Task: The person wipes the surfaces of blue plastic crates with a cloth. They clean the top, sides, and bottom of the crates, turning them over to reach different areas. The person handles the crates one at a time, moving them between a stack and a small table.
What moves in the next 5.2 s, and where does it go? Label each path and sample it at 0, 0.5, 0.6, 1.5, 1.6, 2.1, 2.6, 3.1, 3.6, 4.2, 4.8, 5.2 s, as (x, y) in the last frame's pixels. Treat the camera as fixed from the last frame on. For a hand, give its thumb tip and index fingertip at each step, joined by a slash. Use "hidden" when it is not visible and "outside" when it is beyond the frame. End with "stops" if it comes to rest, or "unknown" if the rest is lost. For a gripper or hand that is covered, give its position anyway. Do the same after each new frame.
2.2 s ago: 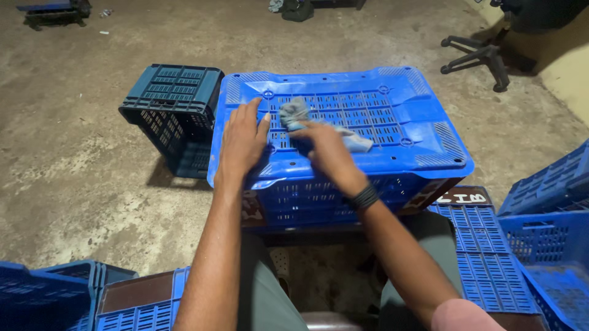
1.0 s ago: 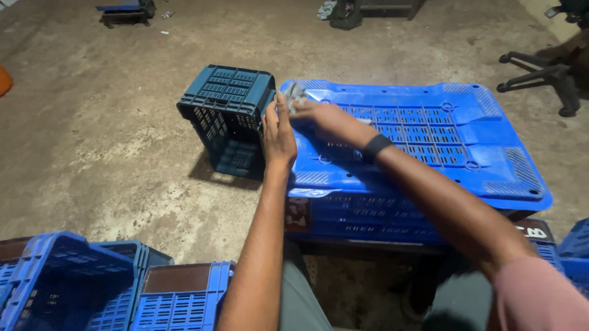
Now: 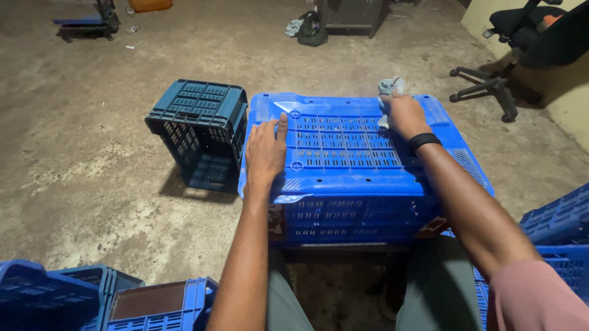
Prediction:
light blue-grey cloth: (390, 94) (310, 109) (348, 102) (321, 130) (320, 134) (386, 133) (315, 145) (392, 131) (338, 155) (340, 165) (275, 160) (252, 113)
left hand: (284, 118)/(276, 121) (288, 126)/(275, 127) (283, 125)/(277, 129) (277, 126)/(275, 135) (276, 125)/(276, 132) (280, 127)/(278, 139) (282, 130)/(276, 130) (284, 130)/(279, 132) (282, 130)/(276, 132) (284, 128)/(280, 131) (210, 134)/(235, 118) (212, 133)/(231, 121)
right hand: (384, 108)/(384, 104) (333, 127)/(314, 117) (364, 118)/(352, 110) (350, 154)/(322, 123) (348, 157)/(317, 133) (421, 161)/(392, 137) (336, 187)/(307, 160) (413, 159)/(398, 137) (371, 201)/(345, 169) (355, 218)/(330, 182) (289, 189)/(260, 176) (259, 120)/(247, 114)

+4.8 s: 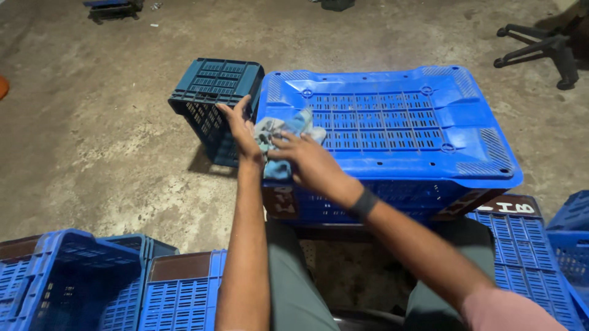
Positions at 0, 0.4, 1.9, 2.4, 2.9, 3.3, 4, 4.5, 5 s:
light blue-grey cloth: (283, 138) (263, 90) (374, 104) (343, 111) (421, 74) (283, 72) (475, 150) (432, 137) (542, 167)
left hand: (219, 112)/(245, 95) (221, 111)/(242, 98) (298, 115)/(283, 99) (297, 115)/(284, 102) (299, 114)/(285, 103) (287, 113)/(274, 90) (228, 119)/(233, 110) (264, 188)/(271, 174) (262, 186)/(276, 181)
right hand: (297, 168)/(268, 154) (271, 97)/(258, 91) (372, 132)/(354, 113) (363, 135)/(344, 125) (427, 96)/(417, 80) (284, 96)/(274, 84) (517, 201)/(510, 171) (432, 170)/(441, 134) (514, 179)/(513, 175)

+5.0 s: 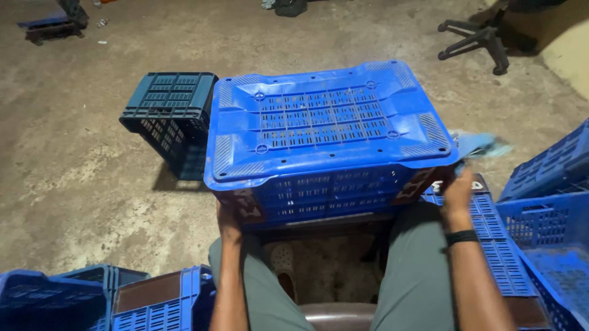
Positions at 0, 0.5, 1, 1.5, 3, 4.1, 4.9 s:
blue plastic crate with orange panels: (328, 141) (323, 132) (315, 148) (314, 150) (312, 146) (312, 152) (322, 145)
light blue-grey cloth: (476, 146) (483, 82) (458, 59) (396, 105) (386, 65) (349, 132) (301, 120)
left hand: (222, 198)/(237, 191) (158, 120)/(200, 122) (195, 107)/(185, 121) (251, 113)/(232, 94) (259, 123)/(245, 100) (219, 111)/(203, 81) (215, 119)/(194, 98)
right hand: (455, 160)/(454, 156) (460, 104)/(453, 108) (453, 103)/(458, 97) (414, 131)/(402, 116) (413, 85)/(401, 73) (363, 159)/(363, 144) (291, 154)/(286, 140)

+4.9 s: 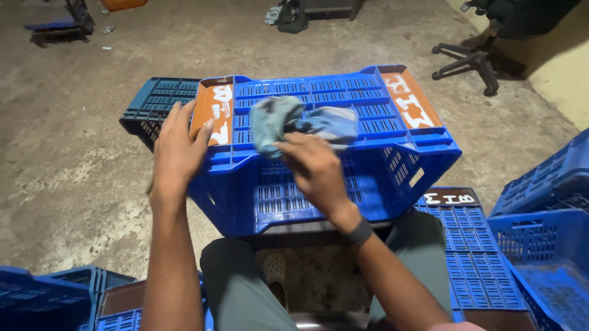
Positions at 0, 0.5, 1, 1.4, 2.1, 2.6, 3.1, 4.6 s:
light blue-grey cloth: (294, 124) (347, 117) (237, 130) (228, 130) (229, 98) (236, 88) (251, 101) (360, 102)
left hand: (209, 123)/(189, 102) (217, 111)/(207, 104) (185, 102)/(191, 90) (156, 108)/(174, 91) (168, 107)/(177, 96) (182, 108)/(186, 98) (195, 105)/(183, 93) (206, 111)/(193, 102)
right hand: (285, 158)/(279, 144) (364, 145)/(353, 129) (239, 170)/(223, 159) (230, 167)/(206, 157) (211, 129)/(198, 118) (208, 115)/(200, 108) (223, 136)/(210, 130) (392, 140)/(362, 126)

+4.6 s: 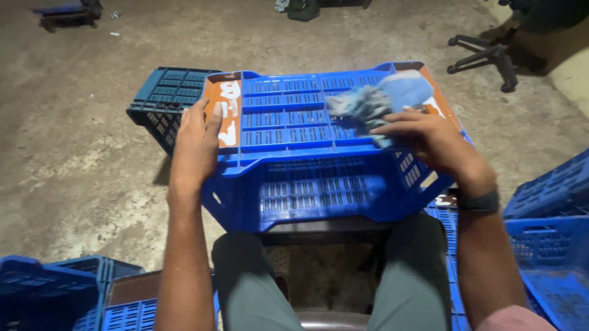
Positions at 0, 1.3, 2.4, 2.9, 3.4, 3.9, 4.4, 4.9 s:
light blue-grey cloth: (377, 105) (268, 92) (258, 67) (354, 65) (353, 97) (380, 93) (315, 107) (356, 107)
left hand: (217, 108)/(204, 98) (217, 116)/(213, 110) (207, 113)/(208, 113) (194, 113)/(200, 112) (291, 128)/(274, 120) (294, 142)/(276, 121) (268, 115)/(262, 104) (263, 110)/(255, 102)
right hand: (409, 146)/(378, 130) (305, 104)/(284, 101) (258, 98)/(239, 93) (383, 91)/(365, 78) (378, 146)/(347, 116) (417, 145)/(391, 115) (354, 162)/(319, 130) (381, 161)/(358, 129)

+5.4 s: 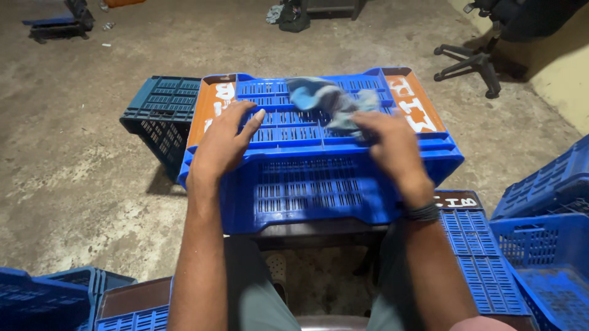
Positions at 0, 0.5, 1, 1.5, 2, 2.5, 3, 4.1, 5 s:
light blue-grey cloth: (333, 104) (299, 94) (316, 86) (321, 71) (276, 78) (363, 72) (276, 78) (215, 83) (358, 81)
left hand: (262, 115)/(253, 105) (255, 108)/(248, 99) (250, 104)/(236, 87) (249, 101)/(235, 86) (237, 97)/(222, 85) (242, 99)/(225, 86) (218, 94)/(203, 76) (180, 98)/(188, 89) (192, 88)/(198, 91)
right hand: (382, 144)/(355, 116) (288, 143)/(270, 118) (358, 112)/(328, 101) (303, 99)/(301, 92) (286, 91)/(282, 88) (388, 87)/(369, 73) (276, 107)/(259, 94) (232, 112)/(220, 109) (407, 99)/(389, 84)

